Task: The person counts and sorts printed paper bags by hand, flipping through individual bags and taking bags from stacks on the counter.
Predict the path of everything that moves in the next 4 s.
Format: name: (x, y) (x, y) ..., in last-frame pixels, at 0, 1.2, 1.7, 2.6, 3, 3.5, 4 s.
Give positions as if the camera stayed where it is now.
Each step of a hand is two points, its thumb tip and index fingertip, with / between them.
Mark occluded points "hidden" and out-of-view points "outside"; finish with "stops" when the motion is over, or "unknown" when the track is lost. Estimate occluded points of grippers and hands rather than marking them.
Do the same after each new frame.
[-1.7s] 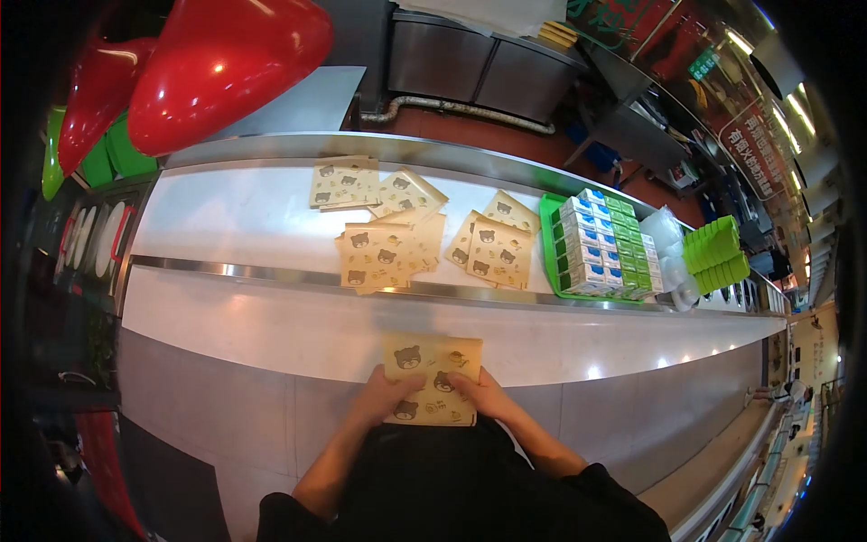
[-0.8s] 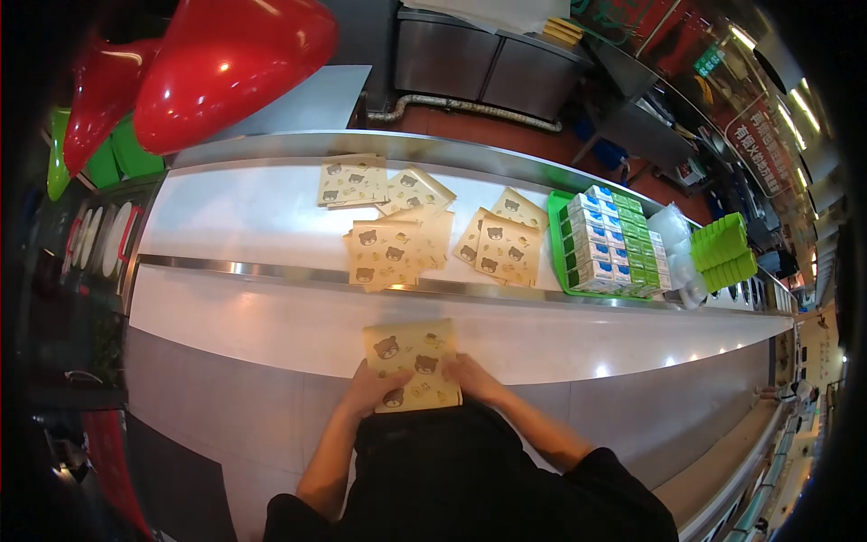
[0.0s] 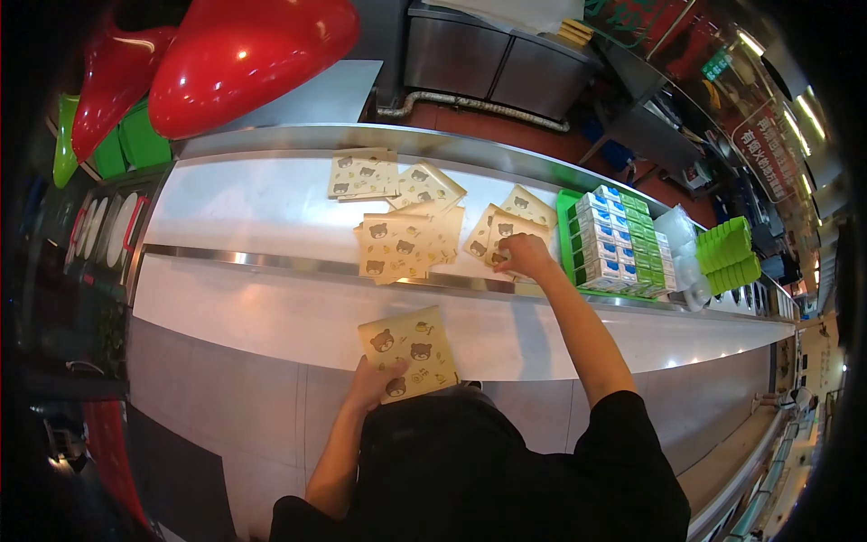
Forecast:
stack of bear-print paper bags: (408, 355) (442, 346) stops
bear-print paper bag: (518, 243) (518, 246) (512, 247) (517, 246) (517, 245) (459, 343) (444, 355)
left hand: (405, 364)/(404, 352) (437, 355)/(436, 345) (436, 360)/(435, 351) (435, 361)/(436, 352) (436, 358)/(435, 347) (417, 332)/(434, 327) (423, 341)/(431, 332)
right hand: (498, 272)/(504, 251) (487, 263)/(499, 248) (488, 269)/(482, 247) (498, 264)/(497, 247) (513, 254)/(513, 249) (449, 381)/(438, 377) (442, 399)/(436, 395)

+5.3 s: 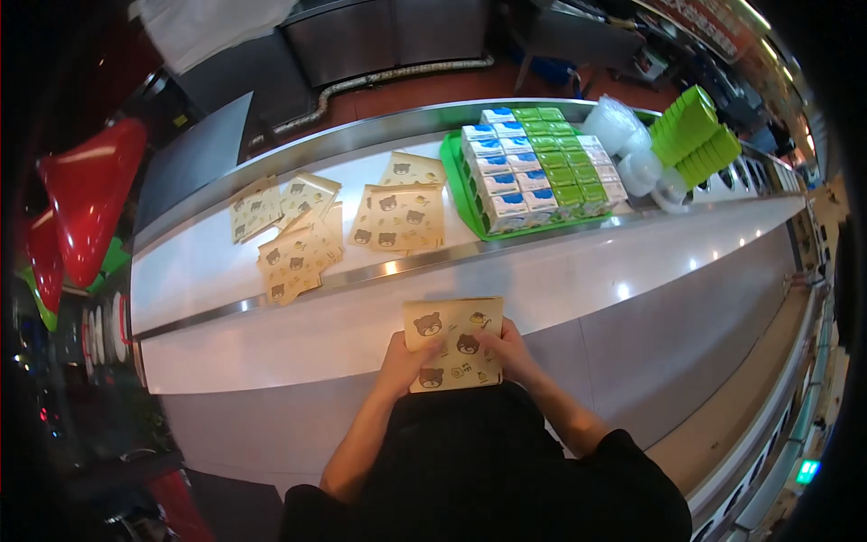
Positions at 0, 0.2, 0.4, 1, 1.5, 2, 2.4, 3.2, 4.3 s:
stack of bear-print paper bags: (454, 346) (475, 337) (501, 332) (520, 324) (512, 332) (478, 351) (410, 350) (284, 349) (305, 360)
left hand: (439, 340)/(440, 333) (465, 332)/(464, 325) (491, 326)/(489, 319) (515, 331)/(507, 315) (509, 346)/(500, 328) (472, 359)/(466, 347) (405, 359)/(401, 343) (284, 362)/(284, 350) (304, 372)/(305, 362)
right hand: (475, 333)/(466, 325) (495, 330)/(485, 323) (524, 327)/(511, 319) (544, 325)/(526, 311) (534, 334)/(514, 323) (505, 348)/(488, 345) (437, 357)/(430, 354) (353, 269)/(351, 251) (378, 250)/(370, 238)

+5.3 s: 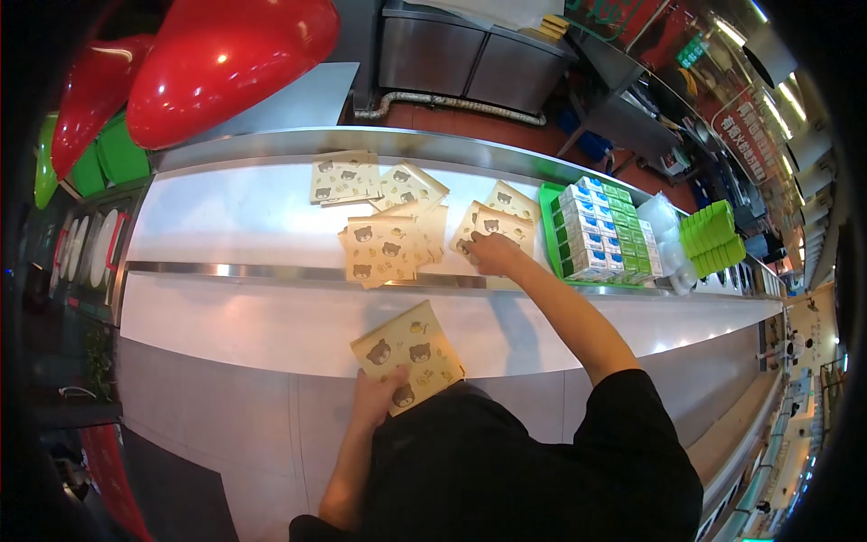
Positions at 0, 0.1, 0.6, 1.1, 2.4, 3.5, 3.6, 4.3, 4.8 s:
stack of bear-print paper bags: (408, 358) (408, 358) (411, 353) (430, 334) (501, 346) (544, 364) (543, 358) (495, 366) (400, 377)
bear-print paper bag: (503, 238) (503, 238) (505, 239) (439, 318) hidden hidden hidden hidden hidden
left hand: (404, 369)/(402, 357) (404, 371)/(401, 360) (407, 365)/(404, 354) (427, 335)/(429, 320) (499, 354)/(493, 332) (547, 368)/(537, 353) (550, 366)/(537, 351) (496, 379)/(485, 357) (391, 383)/(389, 366)
right hand: (482, 263)/(465, 247) (479, 262)/(466, 247) (496, 251)/(489, 235) (446, 360)/(432, 350) (525, 337)/(514, 327) (562, 367)/(547, 364) (567, 375)/(555, 377) (519, 367)/(501, 358) (421, 384)/(407, 367)

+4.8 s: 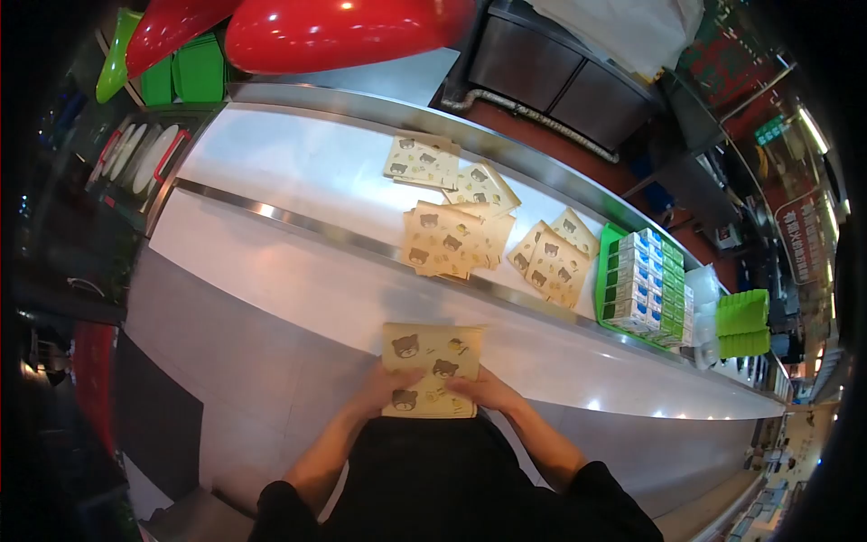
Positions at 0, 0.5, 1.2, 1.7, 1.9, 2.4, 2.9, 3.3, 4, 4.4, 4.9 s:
stack of bear-print paper bags: (431, 370) (368, 350) (381, 331) (380, 330) (382, 332) (391, 341) (382, 342) (393, 346) (392, 351) (398, 357) (378, 352)
bear-print paper bag: (440, 240) (440, 240) (436, 230) (392, 324) (393, 327) hidden hidden hidden hidden hidden hidden
left hand: (422, 374)/(423, 357) (355, 355)/(359, 337) (370, 335)/(376, 321) (344, 310)/(376, 304) (347, 317)/(377, 310) (366, 334)/(376, 323) (370, 336)/(374, 331) (380, 340)/(384, 332) (378, 348)/(382, 343) (383, 363)/(388, 347) (364, 362)/(368, 345)
right hand: (449, 383)/(438, 362) (440, 272)/(431, 242) (455, 253)/(445, 242) (418, 363)/(404, 348) (418, 374)/(401, 359) (410, 334)/(412, 306) (401, 341)/(403, 311) (410, 346)/(414, 320) (415, 354)/(409, 339) (413, 363)/(407, 346) (397, 377)/(392, 382)

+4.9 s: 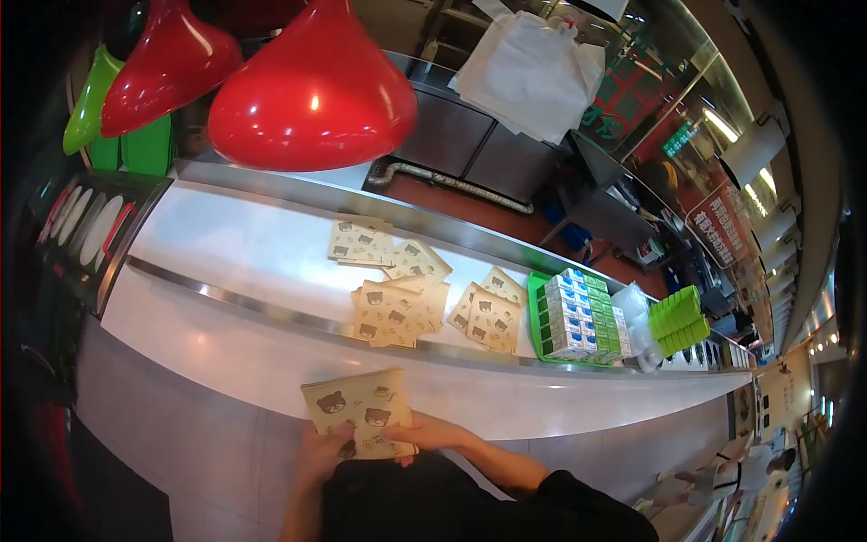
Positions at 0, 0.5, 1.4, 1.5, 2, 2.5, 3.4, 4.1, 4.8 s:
stack of bear-print paper bags: (360, 415) (362, 430) (360, 423) (379, 433) (369, 424) (381, 428) (372, 419) (356, 406) (364, 414)
left hand: (351, 425)/(349, 411) (363, 446)/(358, 428) (363, 440)/(358, 421) (373, 446)/(369, 427) (370, 436)/(366, 423) (373, 439)/(368, 428) (369, 429)/(363, 418) (355, 419)/(352, 410) (360, 425)/(356, 416)
right hand: (382, 433)/(376, 440) (387, 441)/(386, 448) (406, 453)/(404, 456) (391, 447)/(382, 437) (402, 448)/(398, 444) (400, 431)/(398, 447) (403, 418)/(393, 424) (405, 412)/(398, 420) (402, 411)/(396, 417)

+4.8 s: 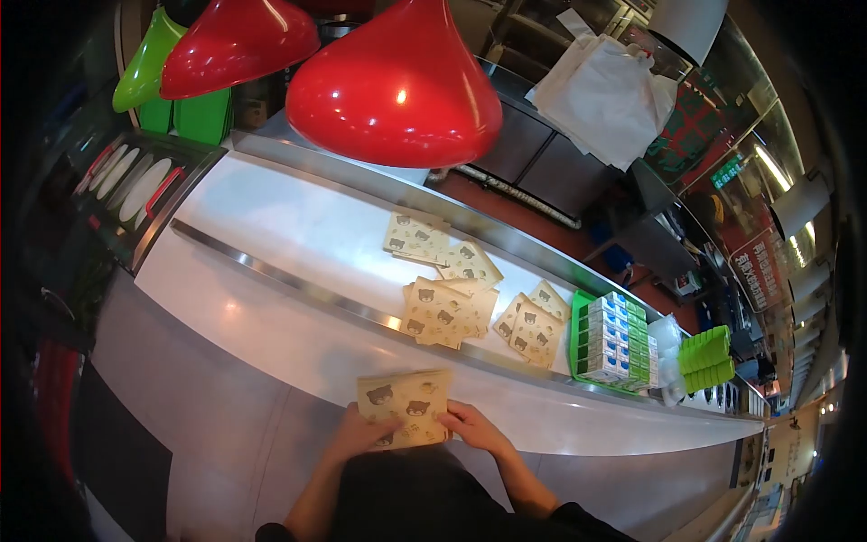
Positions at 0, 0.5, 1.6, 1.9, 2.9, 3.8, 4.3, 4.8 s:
stack of bear-print paper bags: (404, 409) (402, 403) (396, 393) (407, 399) (387, 393) (392, 391) (398, 380) (405, 377)
bear-print paper bag: (435, 313) (435, 313) (435, 313) (435, 313) (437, 312) (440, 308) (420, 352) (413, 368)
left hand: (399, 420)/(395, 410) (400, 413)/(396, 407) (393, 405)/(389, 397) (405, 410)/(401, 400) (387, 404)/(382, 390) (391, 402)/(387, 391) (394, 387)/(391, 372) (376, 359)/(404, 357)
right hand: (442, 412)/(435, 416) (440, 419)/(432, 399) (450, 405)/(442, 394) (440, 411)/(429, 402) (438, 343)/(431, 327) (446, 330)/(441, 326) (455, 371)/(449, 366) (437, 401)/(430, 395)

